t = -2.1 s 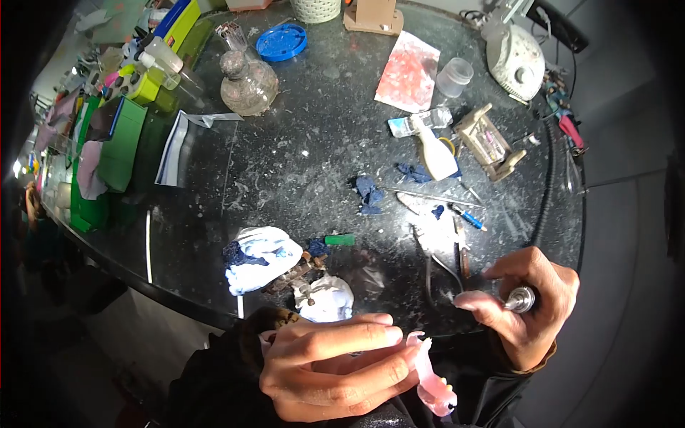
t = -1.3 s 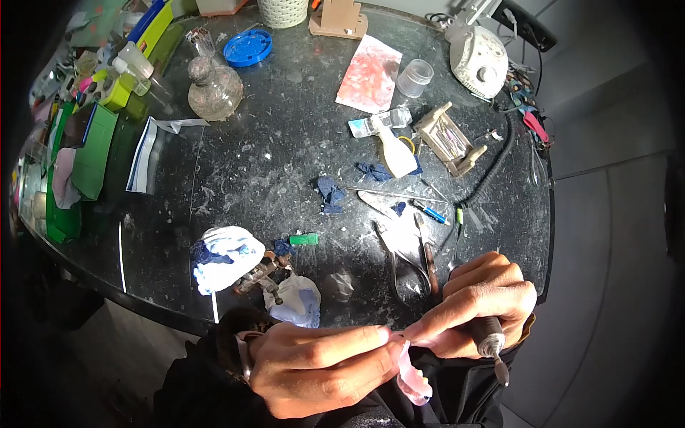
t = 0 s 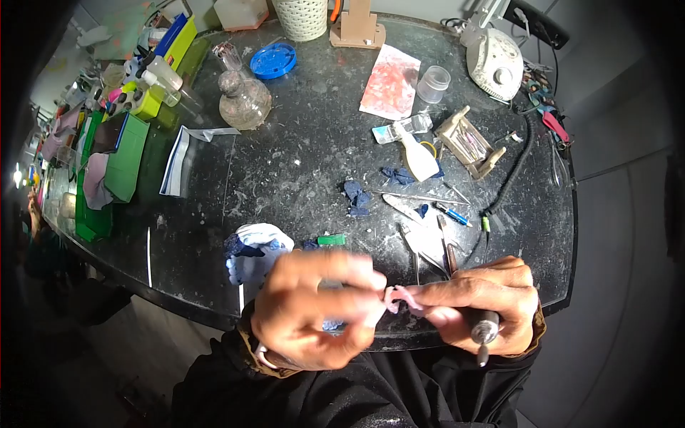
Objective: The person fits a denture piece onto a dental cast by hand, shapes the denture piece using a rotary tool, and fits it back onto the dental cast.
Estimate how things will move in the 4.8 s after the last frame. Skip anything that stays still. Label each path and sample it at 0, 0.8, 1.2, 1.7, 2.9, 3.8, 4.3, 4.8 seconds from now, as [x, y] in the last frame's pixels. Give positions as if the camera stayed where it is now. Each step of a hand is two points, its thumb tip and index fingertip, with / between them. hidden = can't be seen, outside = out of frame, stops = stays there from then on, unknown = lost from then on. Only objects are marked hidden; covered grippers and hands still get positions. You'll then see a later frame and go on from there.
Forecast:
pink partial denture: [400, 297] [414, 298] [411, 294] [411, 293] [405, 301] [405, 305] [405, 307] [399, 312]
rotary tool handpiece: [485, 325] [441, 317] [438, 316] [439, 319] [440, 322] [438, 324] stops
left hand: [379, 317]/[372, 289] [390, 337]/[390, 326] [392, 328]/[391, 324] [392, 323]/[393, 323] [384, 321]/[385, 330] [378, 313]/[389, 332] [375, 322]/[390, 335] [373, 323]/[379, 336]
right hand: [429, 316]/[417, 291] [388, 348]/[447, 310] [398, 352]/[433, 305] [397, 352]/[437, 311] [393, 350]/[453, 314] [391, 353]/[447, 312] [390, 353]/[443, 311] [391, 353]/[453, 317]

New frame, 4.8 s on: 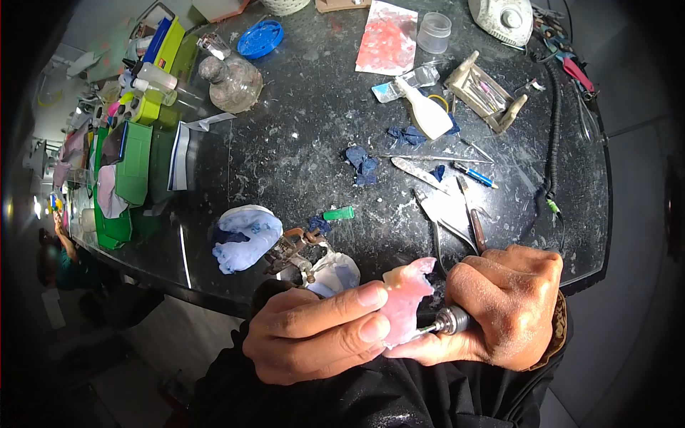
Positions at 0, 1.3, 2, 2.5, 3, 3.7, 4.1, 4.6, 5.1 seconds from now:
pink partial denture: [404, 300] [411, 248] [420, 295] [418, 264] [363, 278] [289, 278] [238, 250] [242, 246] [250, 256]
rotary tool handpiece: [453, 320] [491, 330] [531, 311] [501, 285] [430, 325] [335, 326] [267, 292] [276, 290] [287, 279]
white and blue dental cast on hinged articulator: [247, 239] [247, 239] [247, 239] [247, 239] [246, 236] [261, 235] [266, 241] [267, 235] [270, 250]
left hand: [375, 312]/[376, 330] [383, 295]/[392, 294] [366, 334]/[309, 311] [173, 303]/[126, 240] [220, 245]/[204, 230] [227, 255]/[232, 204] [220, 260]/[255, 198] [187, 247]/[284, 217] [220, 278]/[276, 227]
right hand: [394, 348]/[471, 306] [429, 320]/[435, 295] [431, 354]/[443, 254] [419, 275]/[438, 241] [366, 281]/[365, 247] [309, 282]/[286, 250] [254, 254]/[225, 223] [269, 248]/[229, 226] [257, 277]/[249, 218]

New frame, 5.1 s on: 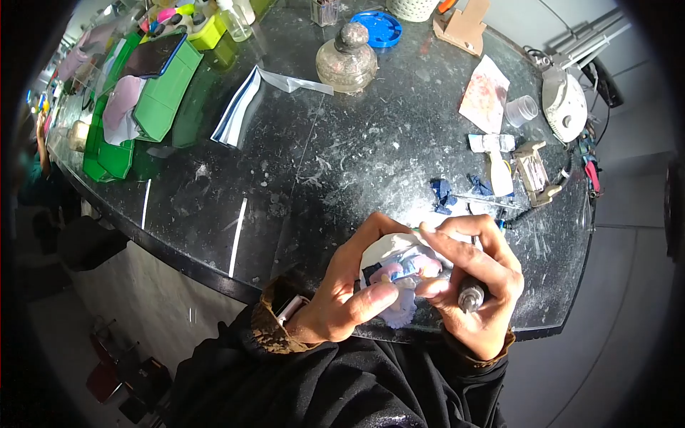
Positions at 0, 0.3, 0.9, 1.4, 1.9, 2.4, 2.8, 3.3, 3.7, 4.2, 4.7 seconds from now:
pink partial denture: [406, 269] [411, 282] [411, 279] [409, 275] [407, 288] [407, 292] [405, 281] [404, 300] [404, 301] [410, 297] [417, 285]
rotary tool handpiece: [471, 296] [478, 282] [476, 283] [476, 293] [481, 295] [479, 291] [472, 286] [473, 297] [474, 299] [475, 296] [483, 285]
white and blue dental cast on hinged articulator: [398, 261] [401, 271] [396, 270] [394, 265] [393, 274] [397, 277] [394, 269] [395, 285] [395, 285] [399, 283] [405, 274]
left hand: [394, 292]/[410, 240] [404, 302]/[416, 241] [393, 291]/[411, 237] [395, 290]/[410, 238] [390, 304]/[411, 243] [388, 314]/[414, 249] [391, 291]/[411, 241] [373, 329]/[406, 254] [377, 335]/[407, 256] [399, 319]/[412, 250] [411, 302]/[413, 249]
right hand: [407, 290]/[425, 233] [413, 313]/[421, 242] [423, 304]/[423, 242] [425, 289]/[428, 246] [421, 299]/[426, 255] [417, 325]/[422, 250] [416, 321]/[422, 244] [411, 341]/[418, 253] [410, 342]/[417, 254] [414, 338]/[420, 250] [425, 311]/[429, 239]

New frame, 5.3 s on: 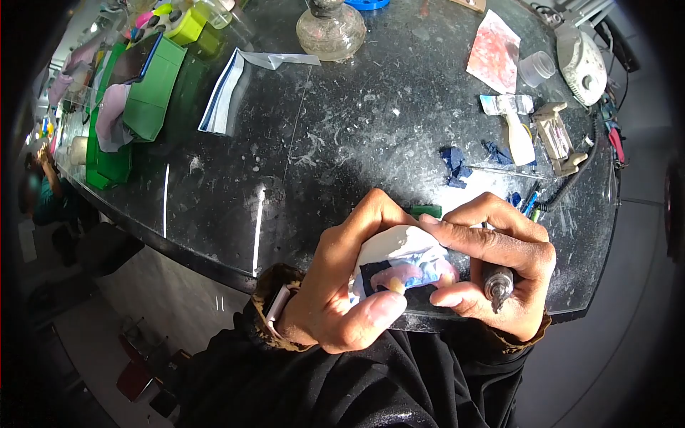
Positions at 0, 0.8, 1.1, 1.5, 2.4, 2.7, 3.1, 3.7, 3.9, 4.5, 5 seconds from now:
pink partial denture: [413, 276] [420, 285] [414, 266] [411, 257] [398, 265] [398, 251] [400, 257] [383, 267] [379, 275] [377, 267] [374, 243]
rotary tool handpiece: [498, 284] [503, 286] [499, 277] [487, 271] [497, 288] [493, 295] [487, 313] [488, 296] [487, 292] [485, 296] [478, 284]
white and blue dental cast on hinged articulator: [401, 262] [407, 266] [403, 253] [400, 241] [390, 252] [392, 239] [398, 243] [389, 253] [385, 257] [385, 254] [381, 236]
left hand: [395, 296]/[410, 235] [403, 312]/[411, 239] [396, 287]/[408, 230] [396, 268]/[403, 228] [403, 274]/[404, 227] [402, 268]/[403, 211] [316, 266]/[407, 208] [391, 275]/[390, 235] [391, 284]/[384, 236] [368, 291]/[388, 225] [371, 251]/[389, 224]
right hand: [421, 329]/[432, 223] [428, 337]/[434, 224] [423, 315]/[433, 216] [423, 293]/[429, 213] [416, 310]/[429, 230] [415, 284]/[431, 216] [424, 256]/[440, 224] [413, 295]/[434, 217] [410, 300]/[424, 230] [409, 315]/[426, 231] [401, 293]/[420, 213]

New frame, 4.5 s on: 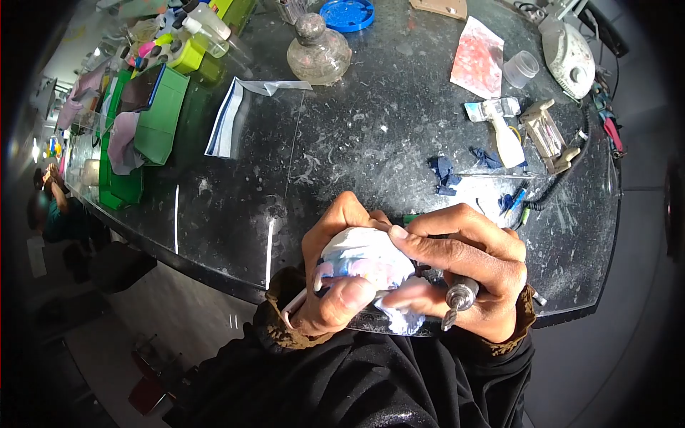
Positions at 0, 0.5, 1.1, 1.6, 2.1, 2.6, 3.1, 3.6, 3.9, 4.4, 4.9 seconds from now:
pink partial denture: [359, 270] [358, 249] [372, 234] [367, 251] [365, 253] [362, 258] [379, 248] [389, 251] [395, 248] [400, 245] [407, 251]
rotary tool handpiece: [461, 293] [454, 282] [463, 277] [461, 277] [458, 280] [457, 283] [468, 293] [475, 287] [480, 286] [459, 249] [450, 251]
white and blue dental cast on hinged articulator: [365, 258] [364, 243] [375, 237] [368, 242] [366, 242] [365, 245] [371, 234] [381, 228] [382, 234] [383, 224] [378, 223]
left hand: [347, 289]/[371, 233] [356, 256]/[375, 233] [348, 233]/[386, 231] [354, 242]/[372, 227] [356, 254]/[366, 224] [354, 258]/[367, 221] [313, 258]/[374, 215] [379, 283]/[372, 188] [394, 251]/[398, 215] [387, 260]/[395, 223] [393, 258]/[399, 225]
right hand: [391, 313]/[400, 236] [383, 293]/[395, 220] [389, 282]/[407, 219] [388, 292]/[401, 217] [385, 291]/[398, 216] [383, 287]/[394, 222] [394, 260]/[410, 228] [402, 261]/[417, 231] [408, 264]/[422, 231] [389, 289]/[455, 252] [385, 277]/[444, 249]

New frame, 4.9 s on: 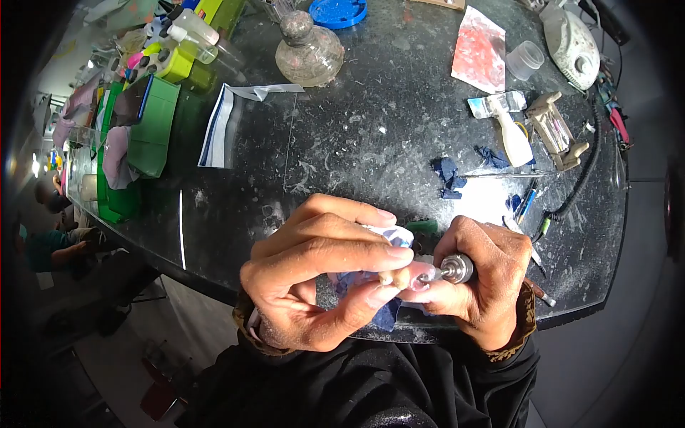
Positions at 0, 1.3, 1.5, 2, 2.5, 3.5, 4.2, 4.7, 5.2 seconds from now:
pink partial denture: [408, 277] [411, 283] [410, 286] [411, 287] [409, 291] [412, 297] stops
left hand: [392, 284]/[398, 249] [386, 299]/[393, 258] [385, 297]/[394, 261] [391, 288]/[402, 261] [394, 292]/[399, 263] [390, 301]/[399, 274] [390, 301]/[403, 269] [395, 298]/[404, 268] [388, 306]/[391, 277]
right hand: [386, 300]/[450, 265] [382, 310]/[451, 273] [384, 312]/[451, 273] [387, 310]/[455, 273] [389, 310]/[465, 274] [386, 313]/[459, 273] [387, 317]/[457, 272] stops

